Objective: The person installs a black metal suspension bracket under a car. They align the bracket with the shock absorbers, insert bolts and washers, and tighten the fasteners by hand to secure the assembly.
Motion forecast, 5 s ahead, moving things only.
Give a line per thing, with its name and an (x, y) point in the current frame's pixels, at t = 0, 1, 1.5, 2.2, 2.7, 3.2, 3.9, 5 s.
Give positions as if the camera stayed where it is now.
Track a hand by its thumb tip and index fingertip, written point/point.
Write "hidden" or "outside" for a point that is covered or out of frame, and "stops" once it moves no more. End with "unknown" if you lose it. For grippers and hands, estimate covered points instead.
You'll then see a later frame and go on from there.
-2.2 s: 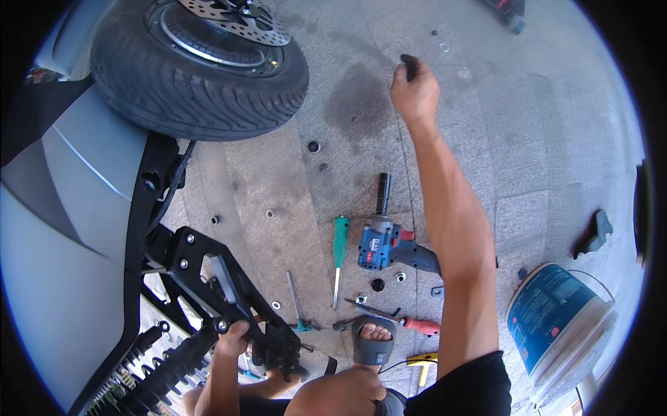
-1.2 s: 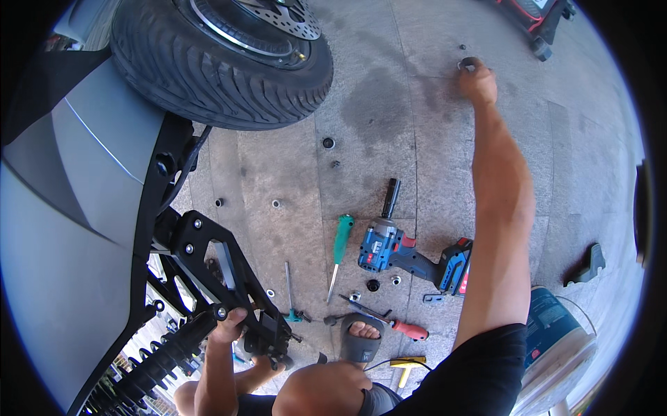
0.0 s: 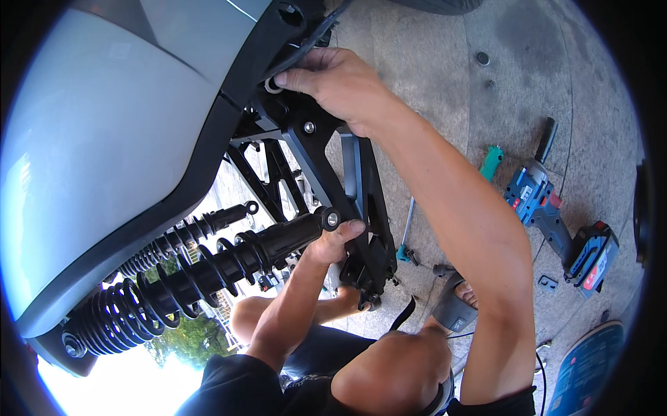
silver metal washer: (273, 84) (355, 72) (436, 202) (438, 109) (437, 123) (435, 141) (373, 109) (294, 76)
black round spacer bushing: (483, 58) (483, 58) (483, 58) (460, 90) (454, 128) (425, 129) (361, 107) (292, 76)
left hand: (358, 224)/(371, 209) (353, 222)/(360, 209) (429, 205)/(433, 194) (433, 109)/(431, 98) (442, 137)/(442, 116) (417, 137)/(414, 123) (368, 124)/(350, 106) (394, 287)/(398, 268)
right hand: (278, 83)/(281, 76) (360, 74)/(360, 69) (442, 215)/(440, 204) (468, 113)/(460, 81) (460, 153)/(462, 114) (435, 153)/(432, 118) (373, 120)/(357, 93) (299, 82)/(297, 67)

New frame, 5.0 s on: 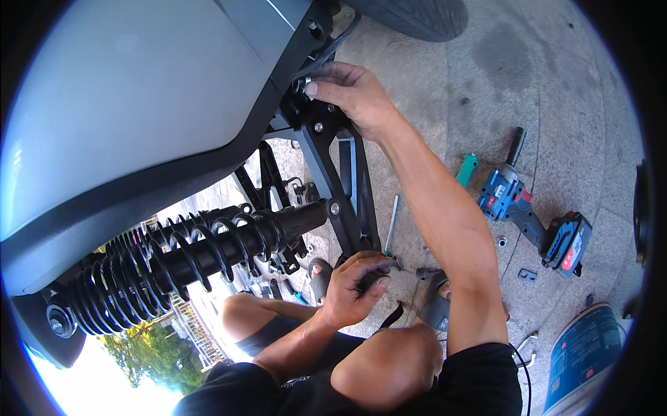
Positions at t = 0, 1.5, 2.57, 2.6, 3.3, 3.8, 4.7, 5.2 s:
black metal swingarm bracket: (344, 182) (337, 201) (291, 189) (292, 187) (277, 194) (266, 210) (275, 201) (295, 197)
left hand: (386, 281)/(388, 262) (248, 246)/(254, 232) (244, 143)/(250, 137) (241, 139)/(249, 131) (206, 114)/(216, 99) (209, 122)/(217, 108) (204, 113)/(211, 99) (211, 107)/(213, 95)
right hand: (307, 91)/(304, 79) (289, 138)/(292, 81) (353, 110)/(337, 50) (355, 110)/(337, 50) (364, 99)/(339, 42) (315, 141)/(304, 74) (333, 123)/(326, 56) (358, 108)/(356, 38)

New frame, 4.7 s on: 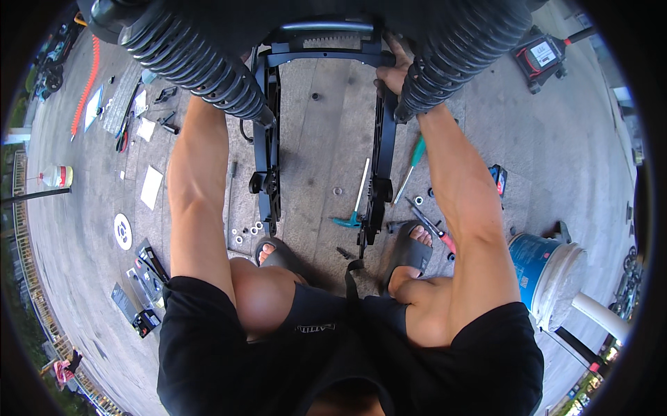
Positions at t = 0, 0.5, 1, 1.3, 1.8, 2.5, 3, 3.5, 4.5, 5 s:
black metal swingarm bracket: (325, 114) (341, 121) (377, 126) (337, 124) (343, 131) (347, 130) (386, 125) (382, 132) (341, 120) (329, 114)
left hand: (207, 37)/(219, 29) (212, 37)/(220, 28) (233, 101)/(235, 94) (281, 192)/(261, 158) (301, 198)/(273, 156) (299, 194)/(275, 157) (183, 69)/(195, 63) (203, 32)/(213, 36) (237, 29)/(252, 29) unknown
right hand: (380, 74)/(386, 36) (391, 73)/(400, 36) (425, 60)/(427, 61) (429, 58)/(430, 60) (423, 49)/(425, 52) (420, 46)/(421, 48) (422, 48)/(423, 50) (426, 53)/(426, 52) (395, 65)/(404, 32) (381, 67)/(393, 30)

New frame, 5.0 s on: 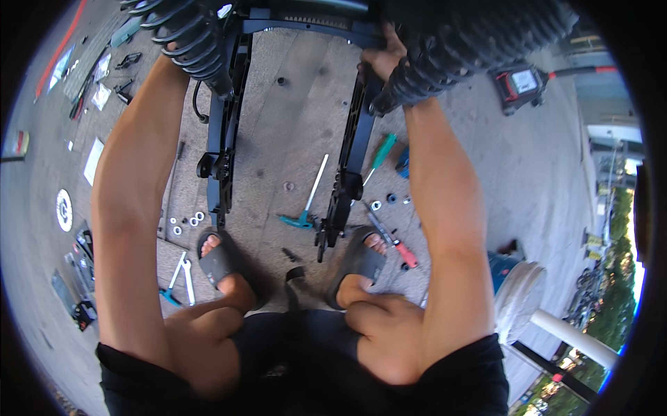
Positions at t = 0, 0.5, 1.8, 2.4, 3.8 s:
right hand: (364, 57)/(384, 23) (368, 59)/(384, 20) (362, 55)/(381, 22) (356, 67)/(361, 65) (376, 65)/(392, 24)

